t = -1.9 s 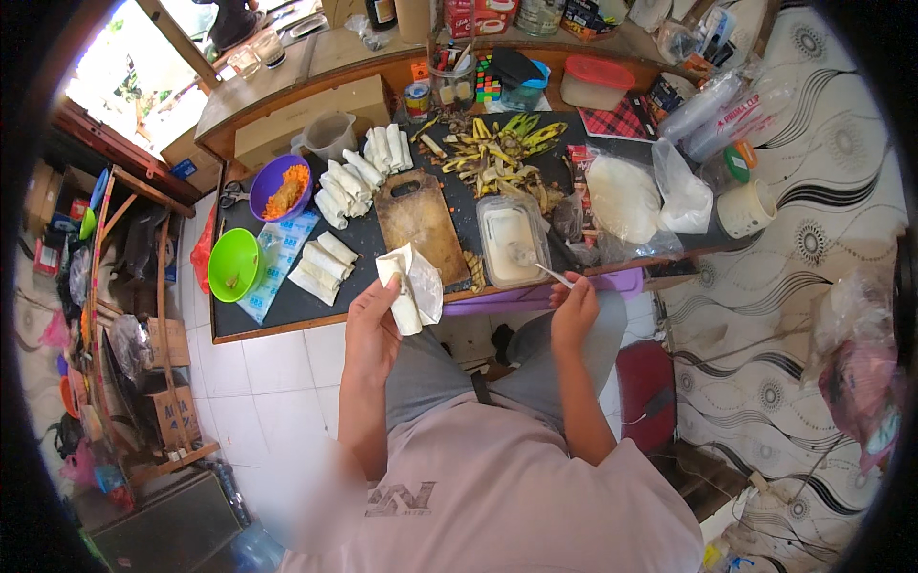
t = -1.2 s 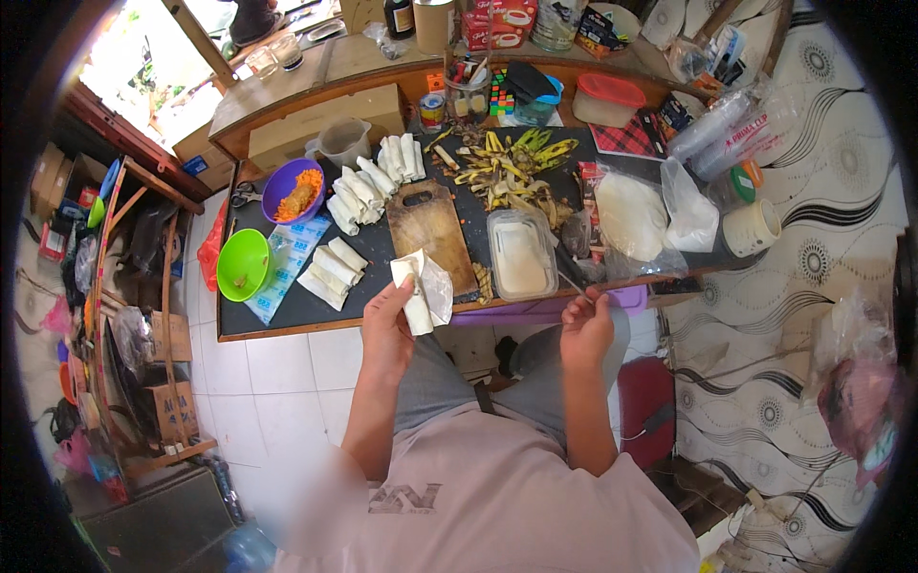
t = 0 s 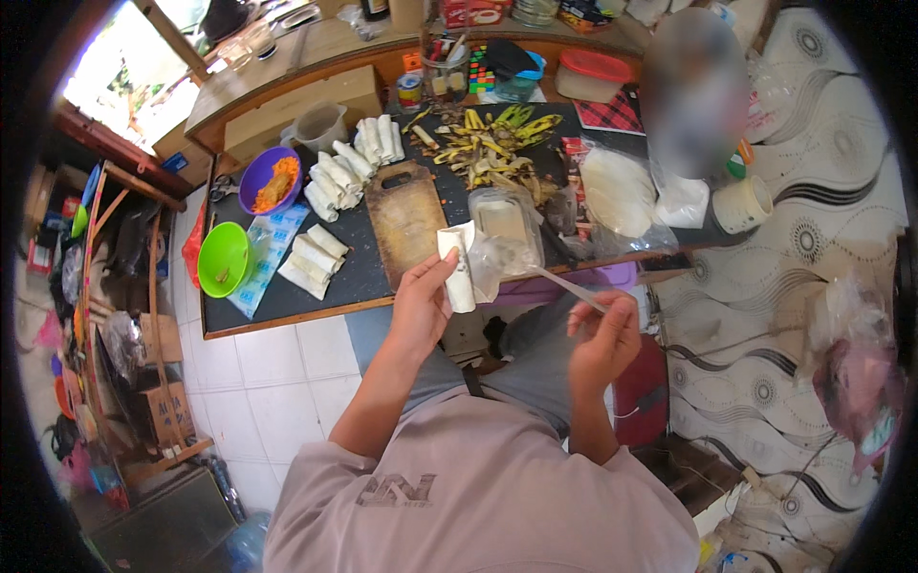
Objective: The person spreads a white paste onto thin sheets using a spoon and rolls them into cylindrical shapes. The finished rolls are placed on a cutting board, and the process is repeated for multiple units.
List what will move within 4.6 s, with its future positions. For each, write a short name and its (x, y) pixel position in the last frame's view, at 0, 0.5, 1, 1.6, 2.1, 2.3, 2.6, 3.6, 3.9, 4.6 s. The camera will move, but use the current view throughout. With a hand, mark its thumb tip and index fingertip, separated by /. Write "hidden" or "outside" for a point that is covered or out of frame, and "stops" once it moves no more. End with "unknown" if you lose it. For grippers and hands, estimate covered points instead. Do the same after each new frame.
metal spoon: (552, 278) (547, 277) (560, 262) (529, 252) stops
white spring roll: (459, 268) (461, 275) (445, 274) (420, 272) (427, 261) (443, 260) (453, 259) (458, 264) (460, 268) (460, 276)
left hand: (448, 255)/(466, 248) (450, 263)/(470, 255) (442, 258)/(457, 262) (411, 254)/(429, 250) (415, 244)/(435, 236) (432, 243)/(450, 238) (443, 240)/(464, 234) (445, 246)/(474, 236) (443, 248)/(468, 237) (460, 262)/(474, 243)
right hand: (624, 302)/(596, 300) (618, 298)/(593, 298) (626, 284)/(602, 285) (556, 262)/(548, 258) (549, 276)/(562, 263) (496, 279)/(493, 269) (493, 267)/(488, 262) (471, 284)/(475, 277) (478, 289)/(482, 278) (503, 288)/(513, 244)

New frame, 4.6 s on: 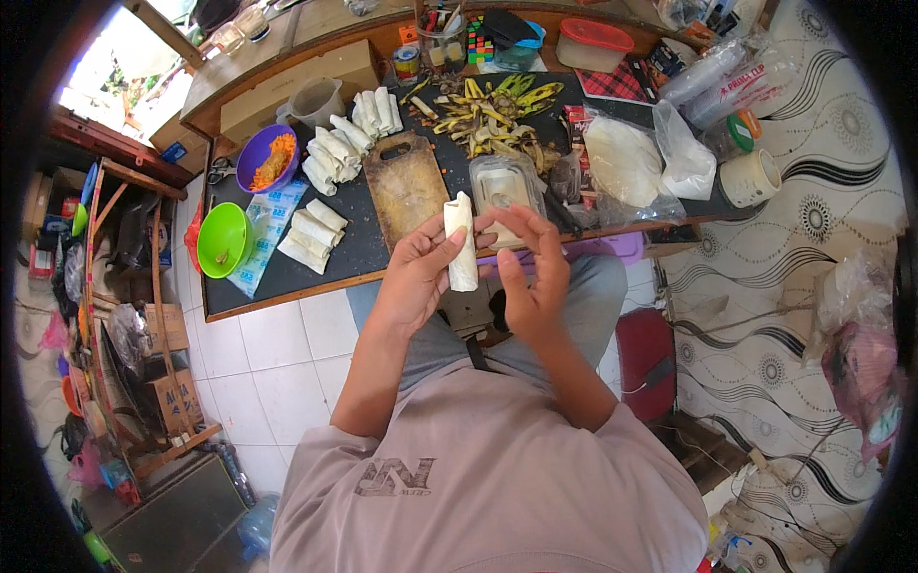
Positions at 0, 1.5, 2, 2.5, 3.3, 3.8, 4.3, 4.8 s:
metal spoon: (519, 219) (533, 217) (545, 209) (535, 211) (546, 222) (536, 219) (551, 215) (533, 230)
white spring roll: (460, 244) (440, 252) (442, 246) (458, 231) (458, 232) (456, 232) (454, 233) (455, 252)
left hand: (460, 229)/(474, 210) (441, 254)/(439, 229) (446, 258)/(439, 230) (460, 245)/(454, 219) (458, 246)/(455, 220) (455, 246)/(452, 221) (453, 246)/(452, 219) (455, 249)/(461, 223)
right hand: (505, 254)/(514, 209) (553, 223)/(551, 218) (577, 225)/(571, 214) (601, 220)/(585, 213) (581, 227)/(569, 223) (602, 222)/(582, 219) (605, 221)/(590, 217) (559, 242)/(560, 237)

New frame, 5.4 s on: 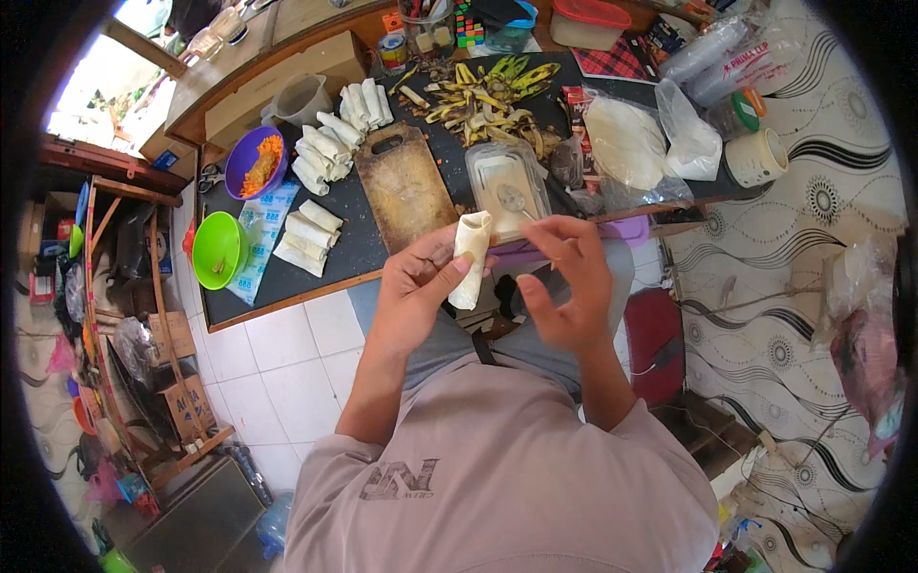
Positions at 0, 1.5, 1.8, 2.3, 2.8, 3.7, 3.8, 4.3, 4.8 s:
metal spoon: (529, 216) (529, 216) (529, 216) (529, 216) (529, 216) (529, 216) (525, 205) (534, 217) (549, 209)
white spring roll: (469, 261) (459, 281) (461, 280) (468, 284) (473, 281) (449, 266) (450, 265) (448, 259) (477, 217)
left hand: (467, 259)/(476, 227) (459, 250)/(474, 243) (461, 248)/(479, 243) (454, 248)/(479, 246) (459, 256)/(479, 242) (440, 263)/(439, 228) (442, 265)/(436, 230) (449, 257)/(437, 225) (477, 209)/(463, 195)
right hand: (527, 273)/(534, 226) (485, 280)/(477, 238) (502, 265)/(493, 231) (496, 270)/(488, 234) (524, 240)/(523, 219) (549, 212)/(552, 206) (544, 205)/(542, 199) (580, 215)/(564, 210) (600, 215)/(579, 213)

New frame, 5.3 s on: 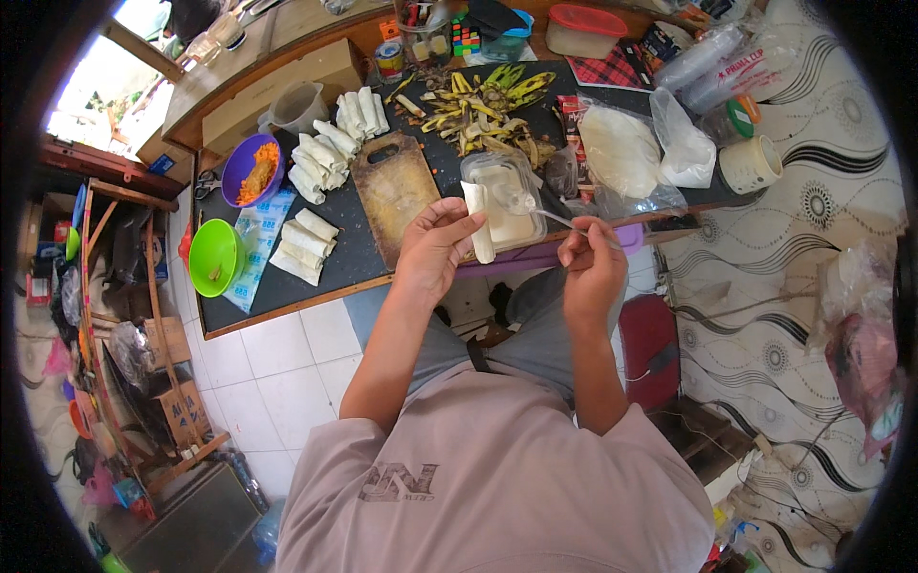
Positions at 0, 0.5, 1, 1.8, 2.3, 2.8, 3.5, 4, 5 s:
metal spoon: (554, 216) (557, 220) (559, 230) (536, 224) (535, 217) (524, 220) (534, 221) (530, 221) (545, 228)
white spring roll: (478, 222) (479, 224) (459, 241) (434, 252) (322, 177) (299, 155) (310, 151) stops
white spring roll: (300, 255) (300, 255) (300, 255) (300, 255) (300, 255) (300, 255) (300, 255) (300, 255) (270, 263)
left hand: (476, 215)/(462, 202) (472, 215)/(463, 206) (452, 216)/(465, 212) (428, 221)/(441, 224) (321, 171)/(323, 159) (309, 151)/(298, 152) (265, 233)/(257, 243) (304, 231)/(297, 258) (307, 239)/(298, 262)
right hand: (596, 227)/(578, 224) (601, 230)/(582, 228) (602, 239)/(582, 237) (584, 229)/(568, 229) (578, 229)/(561, 231) (571, 230)/(555, 232) (581, 232)/(565, 231) (578, 223)/(563, 222) (585, 228)/(571, 226)

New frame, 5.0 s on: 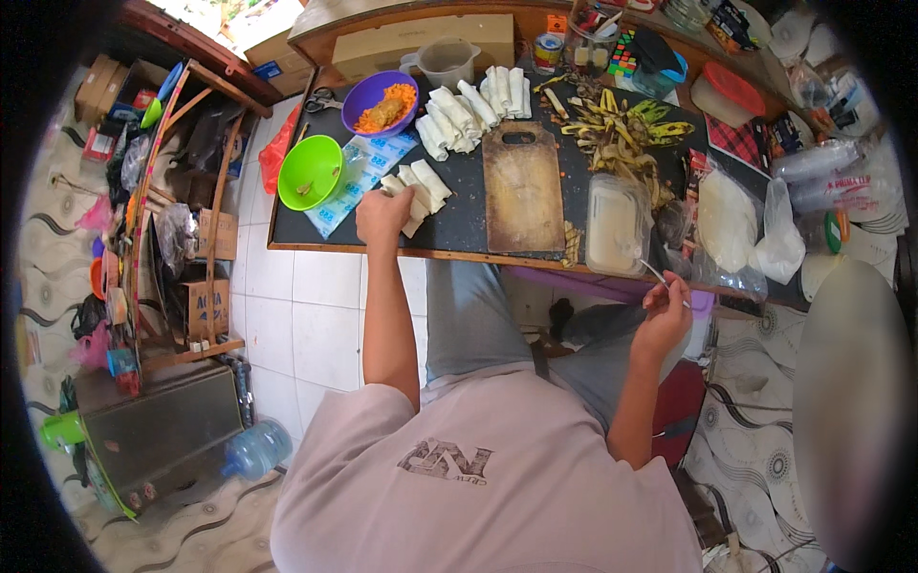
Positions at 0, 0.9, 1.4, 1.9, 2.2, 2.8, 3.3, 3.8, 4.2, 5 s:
metal spoon: (651, 269) (647, 263) (638, 266) (633, 261) (631, 264) (631, 264) (631, 264) (631, 264) (631, 264) (632, 256)
white spring roll: (403, 201) (585, 207) (576, 220) (581, 227) (591, 240) (572, 306) (586, 278) (560, 270) (557, 280) (550, 295)
left hand: (412, 190)/(392, 209) (518, 202)/(541, 199) (541, 218)/(547, 218) (539, 236)/(538, 224) (556, 254)/(555, 235) (554, 314)/(554, 286) (548, 266)/(539, 242) (536, 258)/(542, 257) (536, 263)/(546, 256) (526, 273)/(532, 275)
right hand: (677, 282)/(666, 275) (663, 278)/(654, 268) (651, 276)/(643, 268) (651, 278)/(652, 271) (653, 288)/(681, 278) (572, 295)/(576, 287) (580, 281)/(585, 267) (552, 284)/(573, 271) (570, 275)/(589, 259) (645, 274)/(650, 268)

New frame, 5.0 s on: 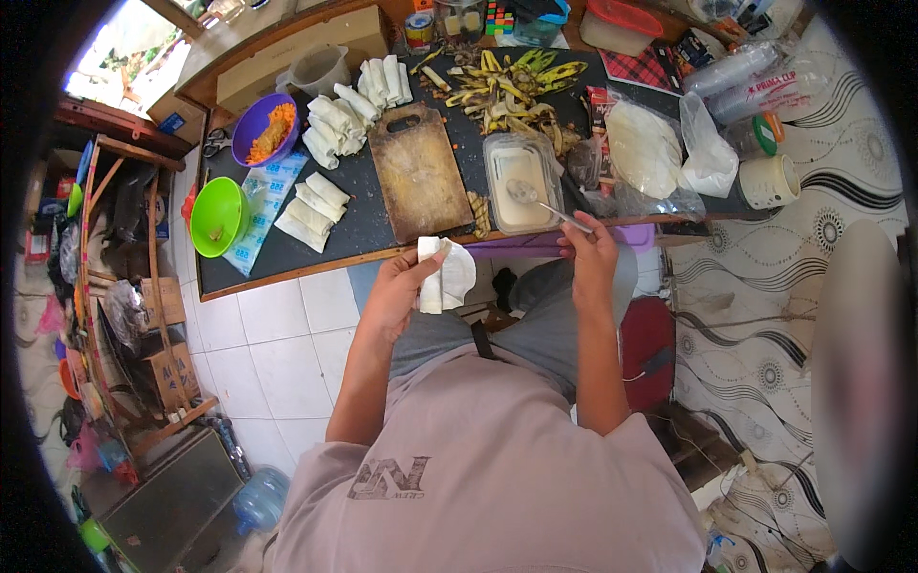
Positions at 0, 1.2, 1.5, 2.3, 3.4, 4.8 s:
metal spoon: (551, 209) (557, 223) (559, 222) (557, 223) (540, 249) (534, 231)
white spring roll: (433, 275) (464, 216) (464, 223) (456, 237) (440, 231) (441, 234)
left hand: (439, 255)/(448, 255) (468, 197)/(477, 194) (467, 198)/(481, 193) (462, 212)/(478, 205) (440, 204)/(459, 202) (441, 210)/(457, 200)
right hand: (568, 224)/(574, 216) (590, 228)/(570, 225) (596, 229)/(577, 224) (596, 232)/(576, 228) (582, 250)/(562, 250) (576, 236)/(557, 234)

